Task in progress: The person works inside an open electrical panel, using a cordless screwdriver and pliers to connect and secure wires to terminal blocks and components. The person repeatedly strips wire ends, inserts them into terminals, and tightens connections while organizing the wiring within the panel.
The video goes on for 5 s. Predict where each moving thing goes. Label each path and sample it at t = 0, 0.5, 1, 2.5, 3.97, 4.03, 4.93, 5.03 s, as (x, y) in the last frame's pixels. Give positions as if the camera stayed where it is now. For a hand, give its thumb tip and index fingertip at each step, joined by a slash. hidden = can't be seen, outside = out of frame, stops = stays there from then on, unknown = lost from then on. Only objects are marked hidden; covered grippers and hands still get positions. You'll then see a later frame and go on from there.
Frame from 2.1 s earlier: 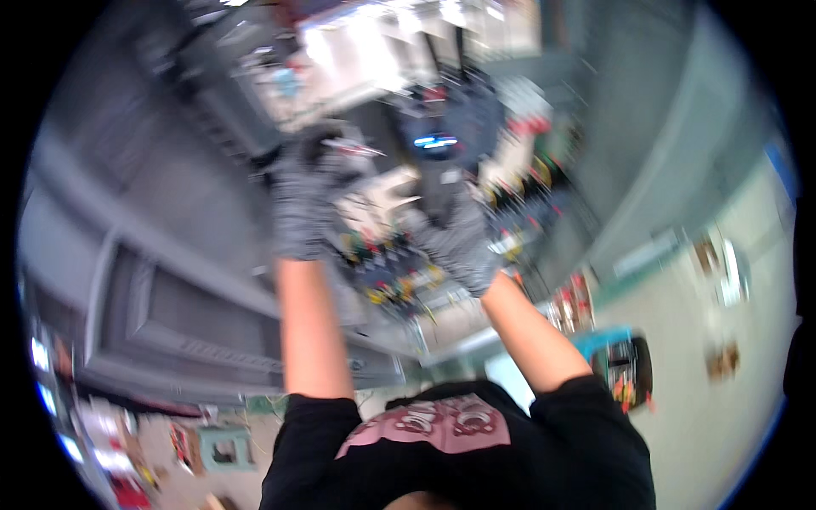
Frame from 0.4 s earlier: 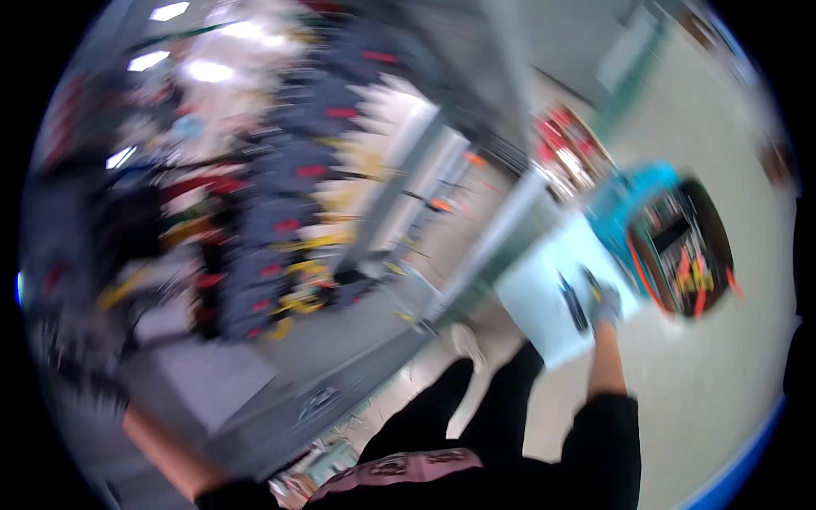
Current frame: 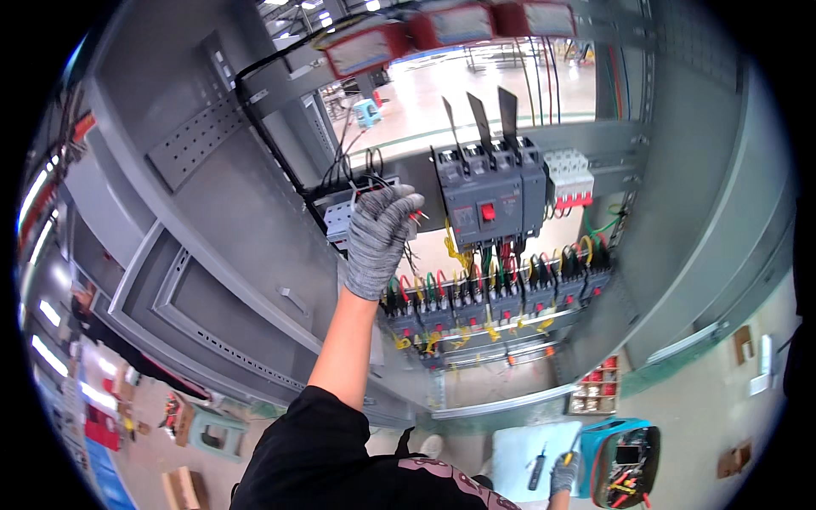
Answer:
yellow-handled pliers: (570, 454) (524, 266) (475, 205) (491, 215) (453, 203) (454, 203) (476, 209) (476, 208)
black wires with red ferrules: (396, 198) (390, 155) (413, 173) (428, 166) (401, 171) (401, 170) (425, 182) (426, 193)
left hand: (411, 217)/(417, 199) (395, 161)/(402, 149) (419, 166)/(420, 157) (426, 169)/(426, 156) (405, 167)/(403, 160) (405, 167)/(403, 160) (419, 160)/(427, 152) (421, 161)/(431, 155)
right hand: (559, 460)/(568, 451) (502, 275)/(505, 257) (456, 226)/(476, 211) (467, 224)/(489, 213) (458, 221)/(478, 197) (457, 223)/(477, 199) (461, 215)/(476, 205) (466, 212)/(486, 201)

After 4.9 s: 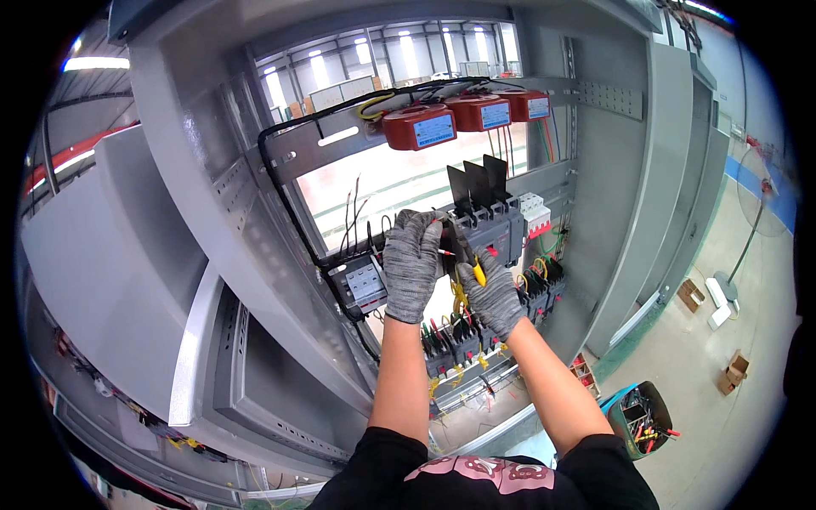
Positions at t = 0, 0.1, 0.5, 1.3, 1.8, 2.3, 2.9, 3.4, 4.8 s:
yellow-handled pliers: (469, 259) (474, 257) (472, 249) (467, 253) (466, 252) (466, 252) (467, 257) (529, 432) (575, 456)
left hand: (435, 225)/(435, 218) (436, 226)/(439, 220) (434, 226)/(439, 222) (430, 229)/(435, 224) (428, 231)/(433, 226) (428, 230)/(432, 224) (434, 223)/(435, 219) (461, 258)/(441, 223) (557, 443)/(563, 439)
right hand: (460, 266)/(466, 256) (469, 261)/(477, 250) (474, 264)/(484, 242) (474, 272)/(487, 239) (475, 272)/(484, 242) (475, 271)/(486, 243) (463, 267)/(470, 251) (522, 443)/(528, 441) (570, 473)/(578, 466)

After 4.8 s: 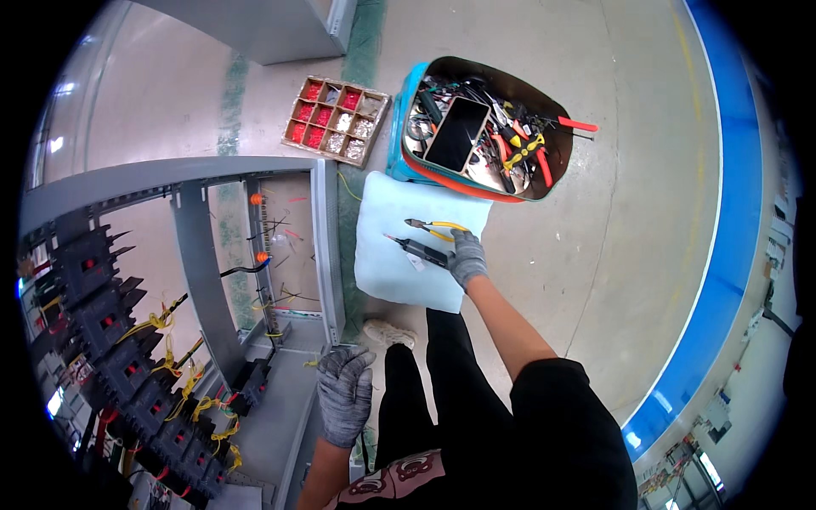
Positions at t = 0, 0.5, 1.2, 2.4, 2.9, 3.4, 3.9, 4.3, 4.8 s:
green-handled screwdriver: hidden hidden hidden hidden hidden hidden (504, 131) (389, 270) hidden
left hand: (369, 372)/(371, 359) (369, 368)/(370, 354) (372, 366)/(373, 353) (383, 355)/(385, 341) (387, 351)/(391, 337) (371, 357)/(373, 344) (366, 363)/(365, 349) (300, 428)/(282, 380) outside
right hand: (453, 252)/(455, 231) (505, 208)/(503, 203) (478, 142)/(478, 142) (460, 156)/(460, 166) (477, 145)/(478, 137) (480, 146)/(488, 139) (512, 149)/(514, 147) (352, 310)/(338, 277) unknown

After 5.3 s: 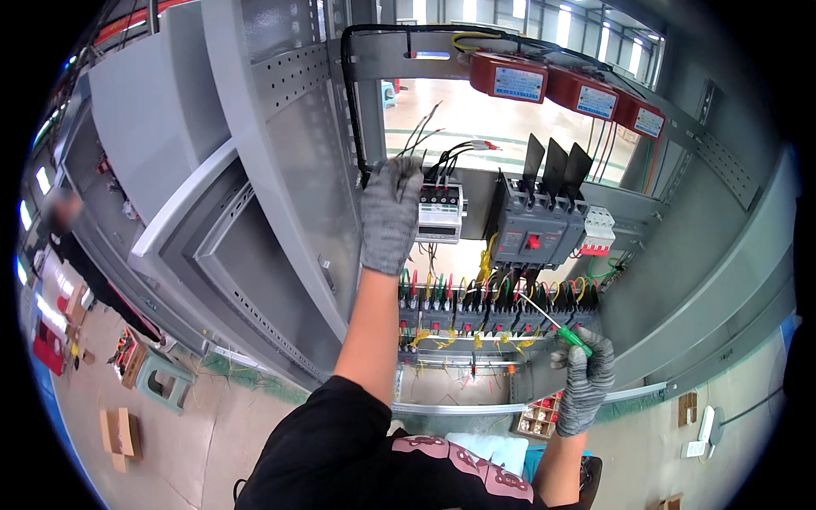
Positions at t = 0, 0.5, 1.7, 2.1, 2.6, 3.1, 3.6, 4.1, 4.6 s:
green-handled screwdriver: (565, 334) (536, 330) (485, 241) (478, 248) (467, 253) (472, 253) (496, 229) (495, 237) (465, 242)
black wires with red ferrules: (464, 147) (461, 137) (445, 222) (437, 236) (438, 215) (438, 214) (427, 200) (415, 198) (418, 203)
left hand: (427, 180)/(423, 165) (436, 166)/(433, 155) (434, 218)/(446, 208) (444, 222)/(434, 205) (440, 226)/(430, 196) (430, 223)/(424, 202) (418, 219)/(426, 214) (408, 210)/(419, 208) (435, 218)/(436, 217)
right hand: (578, 346)/(583, 334) (543, 344)/(549, 333) (461, 237)/(459, 240) (456, 244)/(448, 244) (440, 250)/(441, 247) (448, 243)/(447, 247) (474, 216)/(470, 225) (473, 229)/(470, 235) (441, 238)/(443, 240)

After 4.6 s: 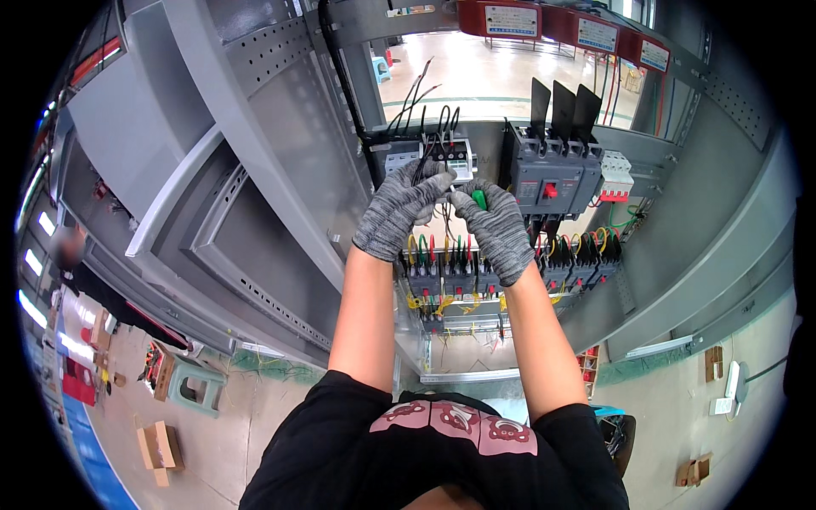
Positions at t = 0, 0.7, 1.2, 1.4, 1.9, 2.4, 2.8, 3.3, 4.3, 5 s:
green-handled screwdriver: (478, 199) (509, 280) (517, 291) (517, 287) (515, 273) (522, 269) (517, 266) (526, 257) (464, 214) (462, 210)
black wires with red ferrules: (423, 162) (422, 137) (426, 139) (429, 139) (430, 144) (430, 141) (428, 140) (427, 141) (435, 139) (437, 144)
left hand: (444, 176)/(445, 175) (434, 146)/(428, 136) (435, 148)/(428, 142) (435, 148)/(429, 142) (438, 156)/(432, 147) (434, 155)/(429, 147) (434, 152)/(428, 144) (431, 154)/(426, 145) (438, 150)/(433, 145) (438, 154)/(435, 148)
right hand: (452, 197)/(455, 199) (514, 269)/(505, 269) (536, 289)/(524, 282) (536, 286)/(523, 281) (536, 270)/(523, 270) (542, 265)/(531, 266) (534, 265)/(528, 263) (539, 260)/(537, 254) (459, 224)/(471, 204) (471, 231)/(468, 210)

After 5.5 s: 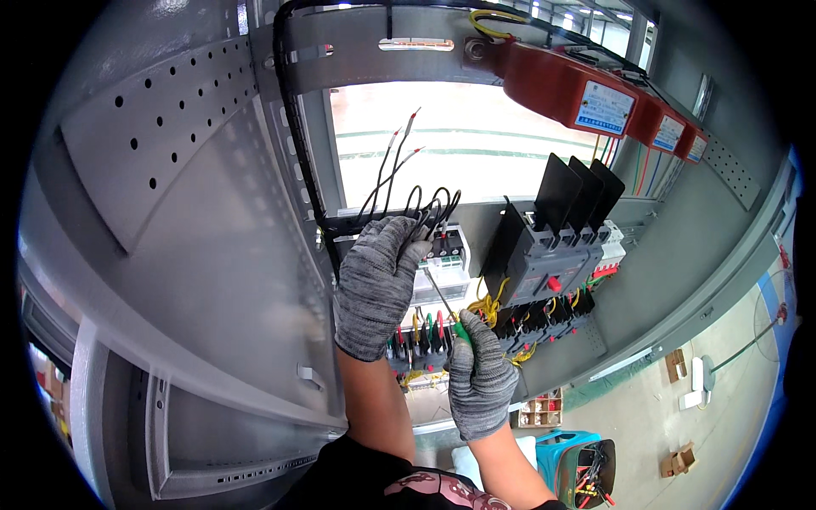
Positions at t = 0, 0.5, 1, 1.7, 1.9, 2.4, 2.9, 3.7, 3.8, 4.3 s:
green-handled screwdriver: (456, 324) (443, 332) (464, 321) (456, 310) (440, 306) stops
black wires with red ferrules: (417, 228) (419, 229) (418, 229) (418, 228) (416, 230) (415, 229) (409, 227) (391, 233) stops
left hand: (423, 245)/(417, 231) (423, 244)/(417, 233) (421, 244)/(414, 231) (421, 245)/(415, 235) (422, 247)/(415, 235) (426, 245)/(419, 235) (418, 244)/(410, 228) (407, 244)/(404, 232) (403, 248)/(400, 235) (410, 248)/(401, 237)
right hand: (462, 341)/(465, 318) (441, 342)/(449, 324) (451, 331)/(473, 308) (458, 337)/(458, 320) (444, 347)/(432, 328) (439, 353)/(434, 325) (429, 349)/(431, 328) (436, 346)/(436, 332) (437, 347)/(437, 333) (442, 352)/(441, 332)

